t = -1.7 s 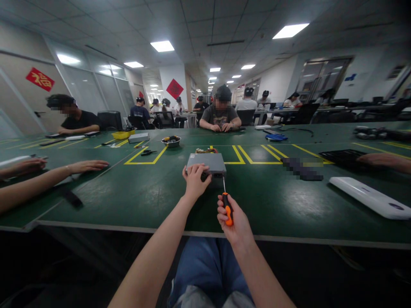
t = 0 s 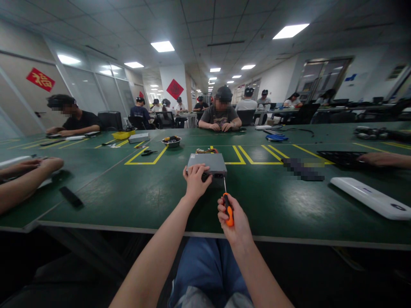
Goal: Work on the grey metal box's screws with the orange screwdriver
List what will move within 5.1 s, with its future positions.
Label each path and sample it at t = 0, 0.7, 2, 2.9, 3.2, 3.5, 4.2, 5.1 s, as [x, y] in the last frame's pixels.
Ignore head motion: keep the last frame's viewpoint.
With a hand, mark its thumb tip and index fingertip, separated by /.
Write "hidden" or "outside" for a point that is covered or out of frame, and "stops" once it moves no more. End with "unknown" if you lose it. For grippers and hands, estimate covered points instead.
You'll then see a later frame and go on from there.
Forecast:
orange and black screwdriver: [227, 204] [219, 202] [218, 203] [219, 203] [217, 202] [218, 202] [220, 202] [229, 203]
right hand: [226, 195]/[225, 198] [218, 193]/[215, 198] [216, 195]/[216, 198] [217, 194]/[217, 198] [217, 194]/[211, 196] [216, 195]/[213, 198] [219, 195]/[215, 197] [228, 196]/[225, 198]

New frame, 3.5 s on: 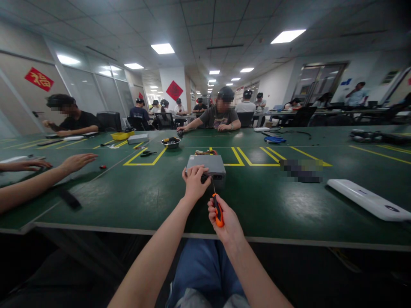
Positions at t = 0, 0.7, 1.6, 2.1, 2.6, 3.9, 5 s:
orange and black screwdriver: [216, 204] [219, 204] [227, 204] stops
right hand: [215, 196]/[212, 199] [218, 197]/[214, 199] [226, 198]/[223, 199] stops

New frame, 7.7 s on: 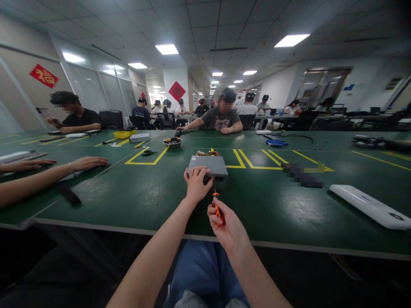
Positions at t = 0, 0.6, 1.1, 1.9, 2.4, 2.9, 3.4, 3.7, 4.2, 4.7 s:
orange and black screwdriver: [216, 203] [219, 202] [218, 201] [218, 202] [231, 205] stops
right hand: [217, 199]/[216, 199] [220, 199]/[217, 197] [219, 199]/[215, 196] [220, 200]/[215, 197] [230, 203]/[225, 199] stops

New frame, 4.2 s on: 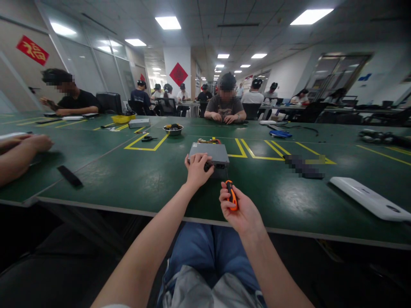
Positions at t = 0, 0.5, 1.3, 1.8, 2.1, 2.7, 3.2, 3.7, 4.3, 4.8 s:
orange and black screwdriver: [231, 189] [229, 192] [228, 192] [223, 192] [221, 191] [220, 192] [220, 192] [219, 190] [217, 191] [216, 192]
right hand: [230, 187]/[225, 184] [229, 187]/[227, 186] [228, 186]/[224, 187] [224, 187]/[220, 187] [220, 187]/[216, 187] [220, 187]/[215, 187] [220, 187]/[215, 187] [219, 186]/[218, 186] [218, 186]/[213, 187] [216, 185]/[212, 187]

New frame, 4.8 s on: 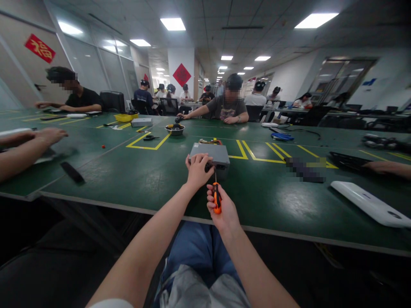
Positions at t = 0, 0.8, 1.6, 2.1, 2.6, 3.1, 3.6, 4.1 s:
orange and black screwdriver: [216, 192] [217, 191] [227, 193] [229, 194] [229, 193] [229, 192] [235, 195] [230, 197]
right hand: [217, 185]/[213, 187] [217, 185]/[212, 186] [227, 188]/[222, 188] [229, 188]/[224, 188] [228, 186]/[226, 189] [230, 188]/[224, 187] [233, 188]/[233, 188] [228, 191]/[227, 192]

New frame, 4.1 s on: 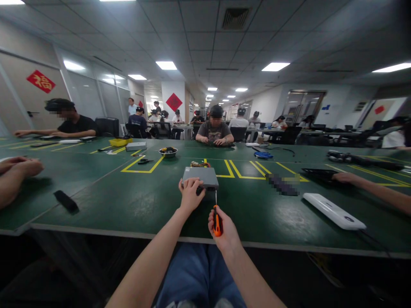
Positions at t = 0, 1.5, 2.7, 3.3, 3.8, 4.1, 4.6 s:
orange and black screwdriver: [217, 214] [221, 209] [221, 206] [216, 211] [215, 210] stops
right hand: [216, 208]/[215, 209] [221, 205]/[216, 202] [220, 218]/[215, 216] [219, 221]/[212, 218] [218, 218]/[209, 216] [216, 216]/[209, 214] [206, 214]/[212, 207]

